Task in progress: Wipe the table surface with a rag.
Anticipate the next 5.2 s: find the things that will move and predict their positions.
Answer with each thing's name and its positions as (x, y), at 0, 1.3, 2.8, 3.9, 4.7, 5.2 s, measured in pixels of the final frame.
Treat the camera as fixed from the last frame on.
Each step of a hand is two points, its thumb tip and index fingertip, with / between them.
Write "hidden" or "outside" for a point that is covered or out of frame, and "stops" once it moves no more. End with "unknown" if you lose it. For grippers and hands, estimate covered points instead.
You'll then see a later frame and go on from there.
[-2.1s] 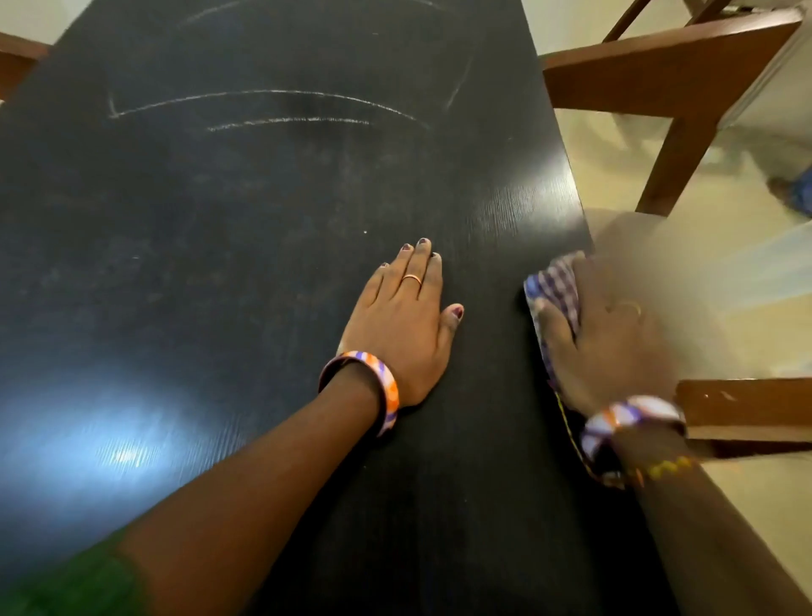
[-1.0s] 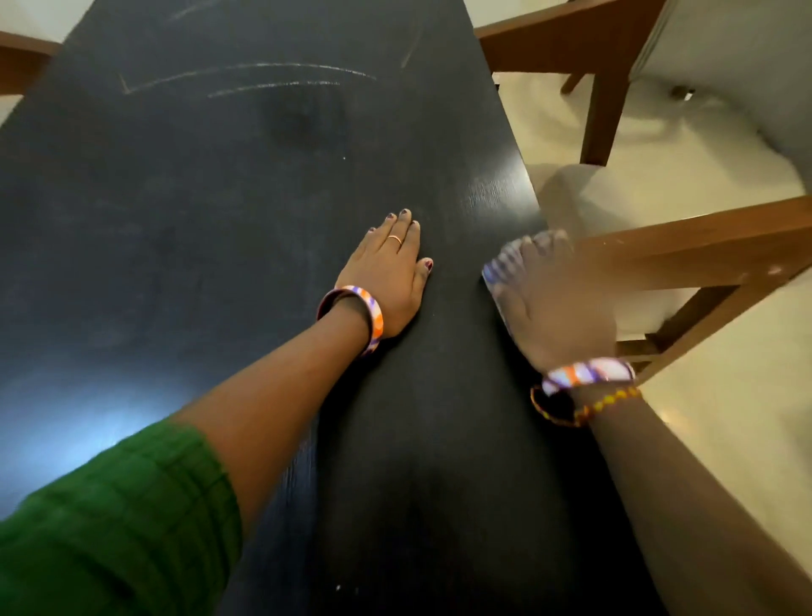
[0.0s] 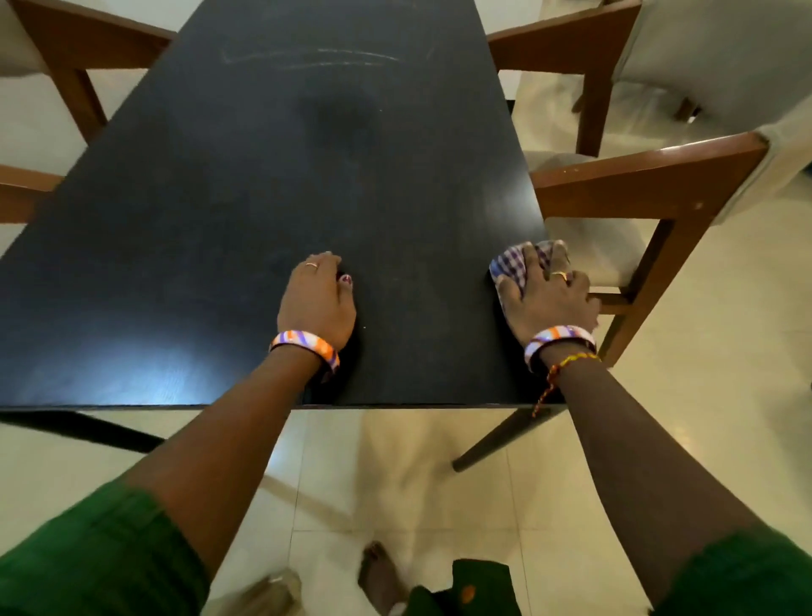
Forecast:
checkered cloth rag: (523, 263) (467, 351) (226, 218) (545, 383) (542, 260) (716, 101)
left hand: (342, 276)/(332, 256) (262, 337)/(235, 307) (21, 340)/outside (468, 362)/(446, 311) (488, 274)/(458, 277) (706, 105)/(684, 118)
right hand: (505, 276)/(532, 242) (411, 405)/(412, 345) (208, 236)/(225, 197) (555, 415)/(514, 366) (562, 254)/(521, 246) (729, 103)/(694, 95)

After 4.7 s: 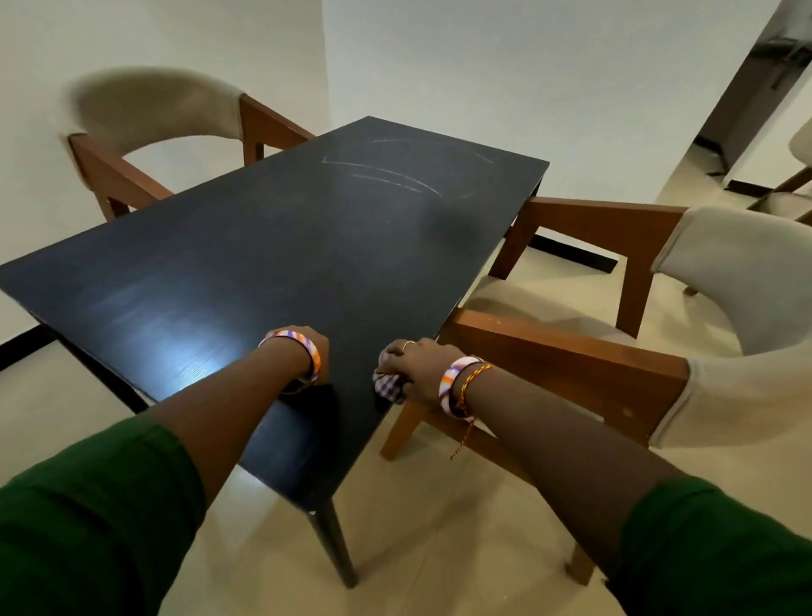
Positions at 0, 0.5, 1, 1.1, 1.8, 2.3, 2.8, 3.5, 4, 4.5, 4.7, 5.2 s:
checkered cloth rag: (391, 380) (657, 314) (726, 318) (720, 321) (726, 283) (779, 163) (694, 149) (588, 103) (533, 112) (511, 158) (506, 164) (471, 148)
left hand: (331, 367)/(312, 359) (627, 312)/(607, 316) (723, 326)/(703, 330) (711, 331)/(692, 331) (743, 293)/(721, 290) (778, 173)/(761, 177) (684, 143)/(671, 145) (576, 111)/(565, 113) (524, 135)/(514, 138) (510, 173)/(503, 177) (512, 174)/(502, 175) (512, 168)/(510, 171)
right hand: (407, 382)/(381, 360) (670, 321)/(633, 300) (742, 323)/(708, 314) (736, 321)/(701, 315) (729, 283)/(704, 280) (787, 169)/(767, 162) (700, 147)/(686, 144) (592, 100)/(581, 98) (535, 110)/(526, 108) (517, 158)/(504, 157) (516, 166)/(503, 166) (492, 151)/(469, 155)

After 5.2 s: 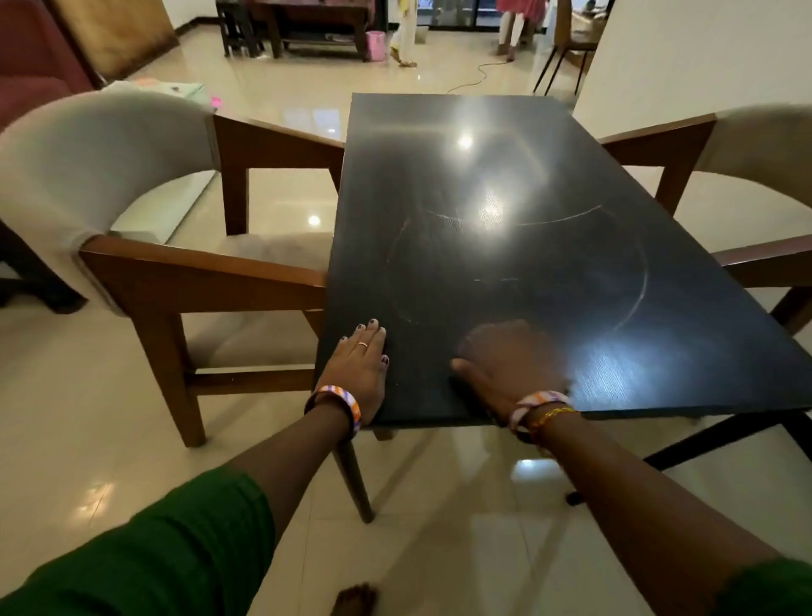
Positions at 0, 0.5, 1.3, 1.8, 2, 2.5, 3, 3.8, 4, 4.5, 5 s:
checkered cloth rag: (501, 362) (605, 349) (562, 337) (583, 338) (595, 333) (511, 341) (442, 330) (376, 295) (395, 302) (394, 331) (499, 387)
left hand: (384, 352)/(379, 319) (385, 349)/(376, 319) (381, 347)/(377, 316) (377, 346)/(376, 317) (374, 345)/(368, 315) (316, 329)/(312, 354) (317, 327)/(316, 354) (315, 318)/(324, 348) (318, 318)/(327, 346) (307, 325)/(332, 349) (314, 385)/(338, 399)
right hand: (448, 363)/(479, 326) (574, 341)/(604, 317) (538, 331)/(565, 306) (574, 328)/(584, 302) (561, 325)/(578, 303) (495, 338)/(499, 306) (405, 340)/(413, 306) (353, 304)/(367, 274) (388, 304)/(402, 275) (369, 340)/(390, 305) (492, 397)/(514, 362)

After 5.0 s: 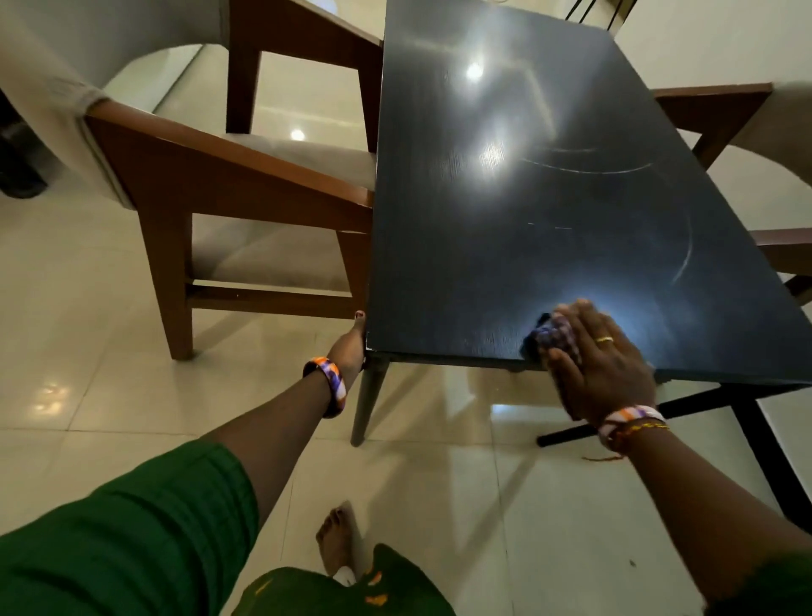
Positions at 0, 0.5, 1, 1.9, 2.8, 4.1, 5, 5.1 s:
checkered cloth rag: (556, 338) (442, 334) (390, 293) (530, 168) (540, 200) (614, 168) (696, 167) (712, 196)
left hand: (364, 314)/(379, 331) (370, 328)/(381, 335) (355, 291)/(362, 292) (393, 133)/(385, 143) (396, 146)/(382, 121) (549, 170)/(537, 152) (611, 160)/(603, 146) (610, 162)/(603, 147)
right hand: (554, 346)/(569, 315) (413, 355)/(435, 307) (356, 303)/(365, 259) (519, 159)/(546, 153) (520, 189)/(553, 184) (594, 148)/(602, 137) (694, 166)/(709, 163) (704, 190)/(725, 188)

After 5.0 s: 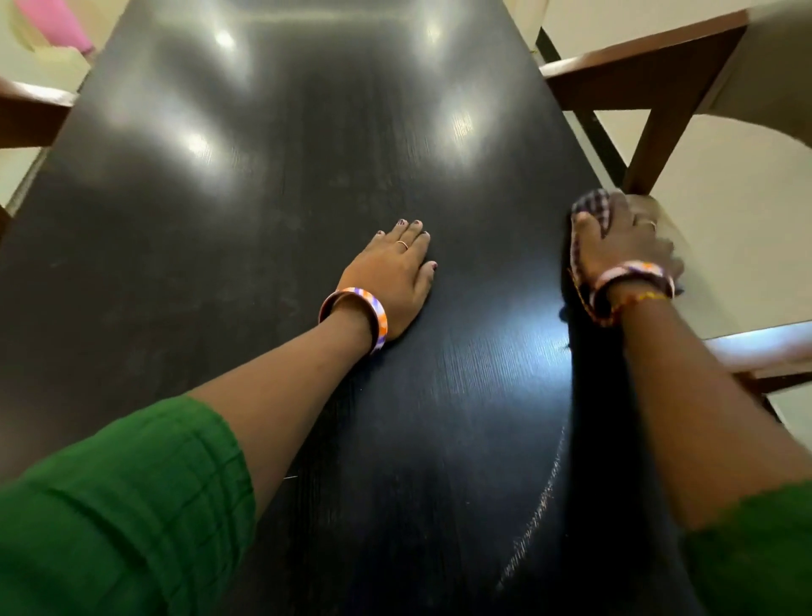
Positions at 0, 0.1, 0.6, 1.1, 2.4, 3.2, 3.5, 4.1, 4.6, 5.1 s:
checkered cloth rag: (599, 221) (627, 282) (616, 253) (660, 357) outside (525, 527) (646, 428) (619, 339) (487, 307) (454, 233)
left hand: (426, 258)/(421, 224) (426, 260)/(422, 225) (423, 255)/(424, 223) (449, 341)/(457, 299) outside/(172, 580) (320, 528)/(312, 449) (392, 442)/(384, 373) (387, 376)/(366, 321) (351, 347)/(304, 305) (353, 348)/(308, 305)
right hand: (590, 226)/(624, 207) (608, 279)/(652, 259) (611, 269)/(639, 238) (639, 356)/(674, 315) outside (449, 524)/(493, 464) (601, 430)/(638, 384) (580, 343)/(610, 301) (462, 321)/(482, 272) (412, 249)/(429, 207)

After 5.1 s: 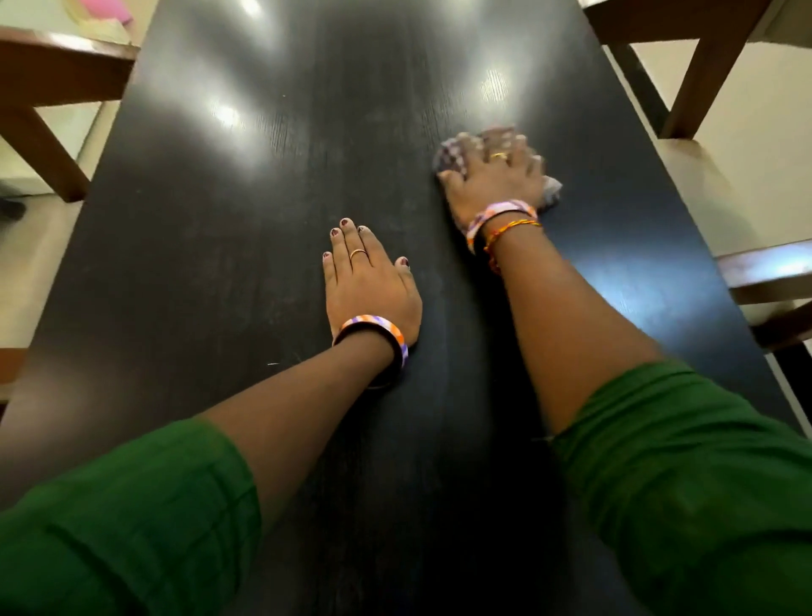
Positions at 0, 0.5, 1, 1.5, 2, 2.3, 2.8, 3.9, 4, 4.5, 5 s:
checkered cloth rag: (488, 159) (538, 119) (433, 159) (291, 248) (275, 89) (160, 170) (165, 139) outside outside (303, 586) (483, 291)
left hand: (395, 259)/(355, 222) (235, 230)/(207, 203) (248, 242)/(221, 209) (208, 249)/(196, 213) (103, 210)/(79, 191) (81, 217)/(95, 222) (50, 242)/(76, 222) outside outside/(117, 607) (167, 533)/(155, 468) (312, 319)/(303, 275)
right hand: (448, 174)/(465, 135) (492, 126)/(519, 98) (389, 163)/(400, 126) (266, 270)/(273, 224) (240, 91)/(265, 64) (138, 192)/(144, 151) (132, 157)/(151, 120) outside outside/(421, 592) outside/(241, 534) (421, 302)/(449, 253)

